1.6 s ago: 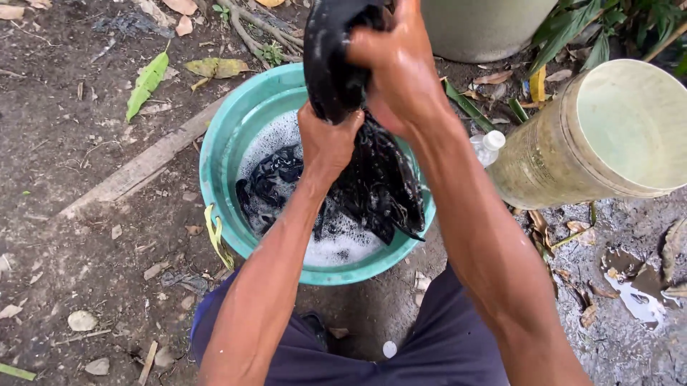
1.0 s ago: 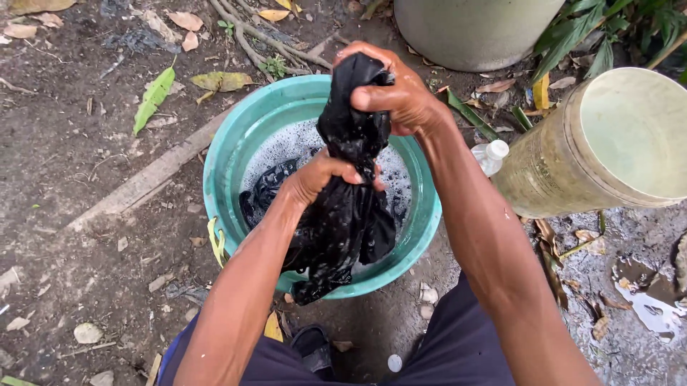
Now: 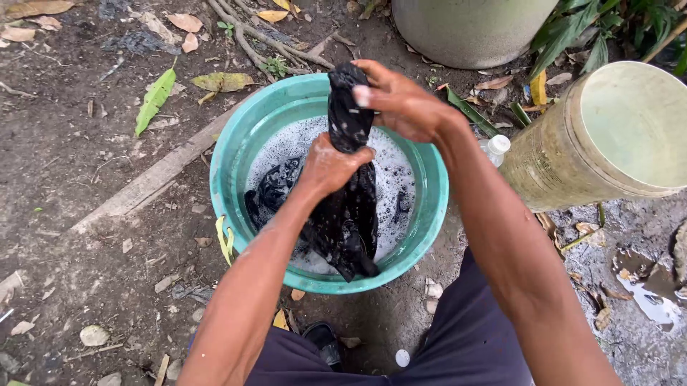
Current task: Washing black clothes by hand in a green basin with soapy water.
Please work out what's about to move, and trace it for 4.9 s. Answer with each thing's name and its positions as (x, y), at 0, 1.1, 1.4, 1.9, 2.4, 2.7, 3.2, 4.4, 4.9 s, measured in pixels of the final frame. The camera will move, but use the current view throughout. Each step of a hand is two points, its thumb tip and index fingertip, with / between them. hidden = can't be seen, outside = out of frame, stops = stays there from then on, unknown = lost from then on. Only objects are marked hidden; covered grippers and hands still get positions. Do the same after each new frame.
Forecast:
black garment: (348, 188) (370, 190) (353, 141) (364, 128) (356, 164) (365, 182) (383, 159) (323, 96) (342, 109)
left hand: (367, 153)/(344, 147) (387, 146)/(368, 151) (345, 99)/(340, 110) (377, 104)/(369, 88) (361, 134)/(371, 126) (372, 167)/(381, 163) (380, 178)/(380, 107) (355, 104)/(348, 111) (380, 146)/(366, 143)
right hand: (348, 102)/(352, 73) (340, 70)/(357, 76) (346, 175)/(405, 113) (359, 153)/(375, 130) (353, 190)/(347, 149) (360, 213)/(348, 183) (369, 182)/(373, 138) (425, 172)/(368, 158) (403, 147)/(384, 141)

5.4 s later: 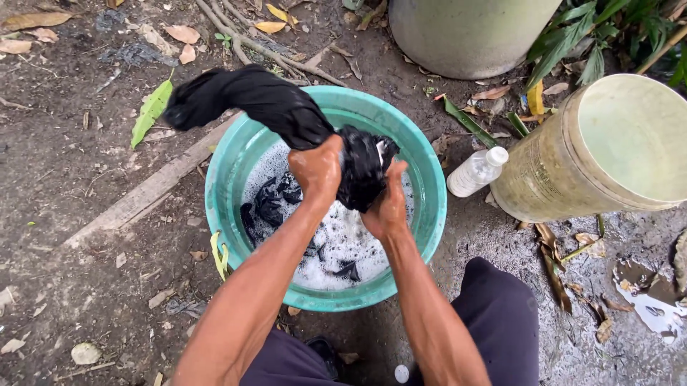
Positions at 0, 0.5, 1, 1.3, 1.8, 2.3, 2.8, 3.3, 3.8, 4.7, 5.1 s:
black garment: (301, 123) (293, 126) (338, 117) (295, 118) (318, 118) (362, 114) (351, 124) (400, 155) (383, 136) outside hidden
left hand: (336, 138)/(331, 150) (338, 149)/(332, 161) (358, 158)/(344, 148) (327, 122)/(323, 136) (353, 137)/(348, 144) (384, 178)/(371, 169) (374, 184)/(362, 157) (393, 223)/(389, 187) (377, 201)/(366, 169) (372, 159)/(364, 108) (315, 173)/(310, 144)
right hand: (388, 156)/(352, 151) (355, 141)/(354, 146) (357, 155)/(347, 172) (410, 162)/(366, 142) (442, 149)/(402, 120) (393, 146)/(361, 145) (411, 150)/(360, 148) (386, 173)/(365, 173) (389, 177)/(375, 180) outside (551, 149)/(585, 127)

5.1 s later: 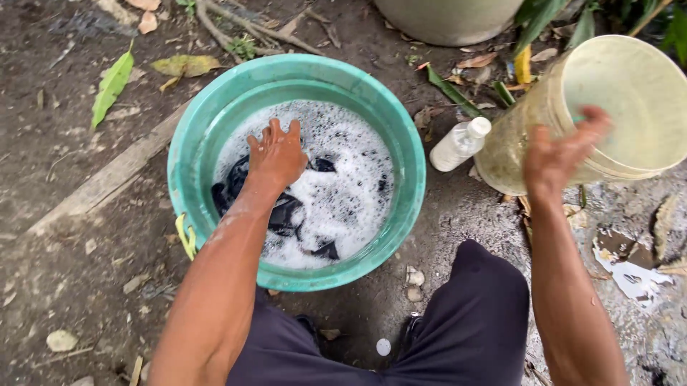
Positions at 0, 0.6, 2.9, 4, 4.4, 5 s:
black garment: (252, 195) (260, 185) (289, 97) (304, 165) (303, 159) (274, 165)
left hand: (299, 156)/(293, 125) (261, 224)/(260, 226) (234, 38)/(233, 12) (285, 180)/(273, 159) (302, 150)/(290, 145) (295, 173)/(305, 173)
right hand: (542, 131)/(578, 108) (277, 252)/(277, 219) (340, 72)/(355, 45) (370, 170)/(366, 161) (340, 160)/(341, 159) (299, 152)/(305, 164)

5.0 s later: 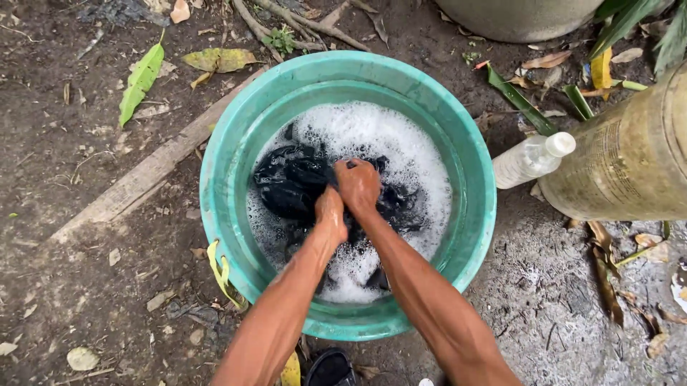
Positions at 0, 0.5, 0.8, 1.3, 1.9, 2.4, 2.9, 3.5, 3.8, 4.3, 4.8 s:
black garment: (311, 188) (313, 191) (315, 185) (322, 181) (320, 192) (313, 189) (318, 189) (332, 186) (331, 191) (328, 185) (327, 192)
left hand: (327, 185)/(339, 184) (337, 178)/(334, 191) (336, 188)/(330, 178) (323, 170)/(338, 177) (358, 187)/(359, 194) (345, 186)/(342, 185) (352, 187)/(356, 194) (345, 177)/(351, 185) (363, 196)/(343, 186) (345, 162)/(361, 173) (345, 172)/(358, 181)
right hand: (336, 168)/(343, 180) (358, 181)/(375, 184) (349, 162)/(372, 167) (330, 159)/(339, 165) (354, 154)/(367, 175) (331, 181)/(338, 177) (337, 162)/(346, 168) (345, 172)/(355, 185) (377, 179)/(392, 183) (337, 176)/(352, 180) (358, 162)/(368, 180)

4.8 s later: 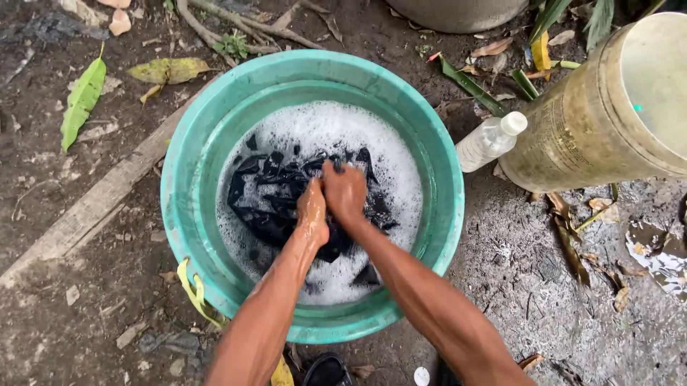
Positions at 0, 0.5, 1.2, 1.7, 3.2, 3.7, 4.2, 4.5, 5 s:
black garment: (295, 198) (301, 201) (287, 193) (326, 186) (310, 199) (293, 192) (298, 188) stops
left hand: (311, 176)/(325, 184) (316, 203)/(298, 195) (299, 174)/(315, 189) (313, 136)/(307, 138) (299, 179)/(311, 184) (321, 193)/(325, 189) (305, 187)/(322, 189) (308, 181)/(324, 185) (316, 175)/(328, 181)
right hand: (322, 165)/(335, 182) (338, 192)/(347, 192) (308, 172)/(320, 182) (351, 155)/(352, 127) (328, 244)/(317, 224) (300, 202)/(306, 194) (316, 165)/(325, 174) (301, 190)/(309, 197) (324, 161)/(334, 176)

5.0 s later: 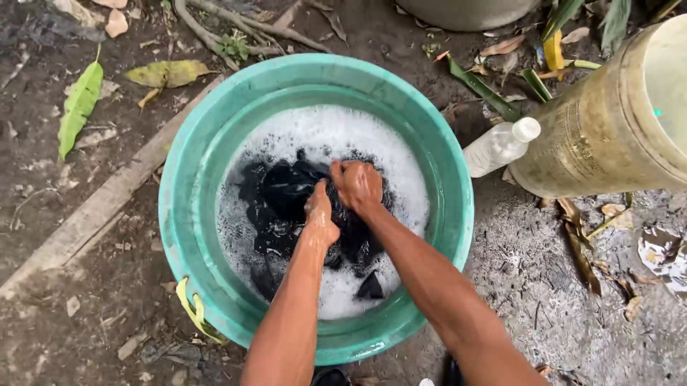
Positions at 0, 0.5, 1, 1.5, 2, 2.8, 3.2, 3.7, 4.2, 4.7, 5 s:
black garment: (301, 193) (303, 190) (293, 199) (302, 199) (310, 204) (283, 202) (286, 197) (285, 199) (294, 193) (297, 191) (296, 197)
left hand: (318, 181)/(331, 187) (318, 189)/(329, 192) (323, 186)/(335, 188) (326, 191)/(334, 197) (296, 192)/(296, 200) (312, 188)/(323, 181) (318, 187)/(329, 184) (317, 180)/(328, 184) (325, 183)/(331, 182) (326, 181)/(335, 192) (333, 185)/(343, 191)
right hand: (327, 169)/(337, 183) (307, 194)/(315, 197) (330, 181)/(336, 195) (329, 189)/(340, 204) (341, 197)/(369, 173) (302, 210)/(294, 194) (313, 185)/(329, 176) (314, 211)/(320, 207) (322, 188)/(334, 195) (331, 197)/(345, 207) (321, 209)/(337, 217)

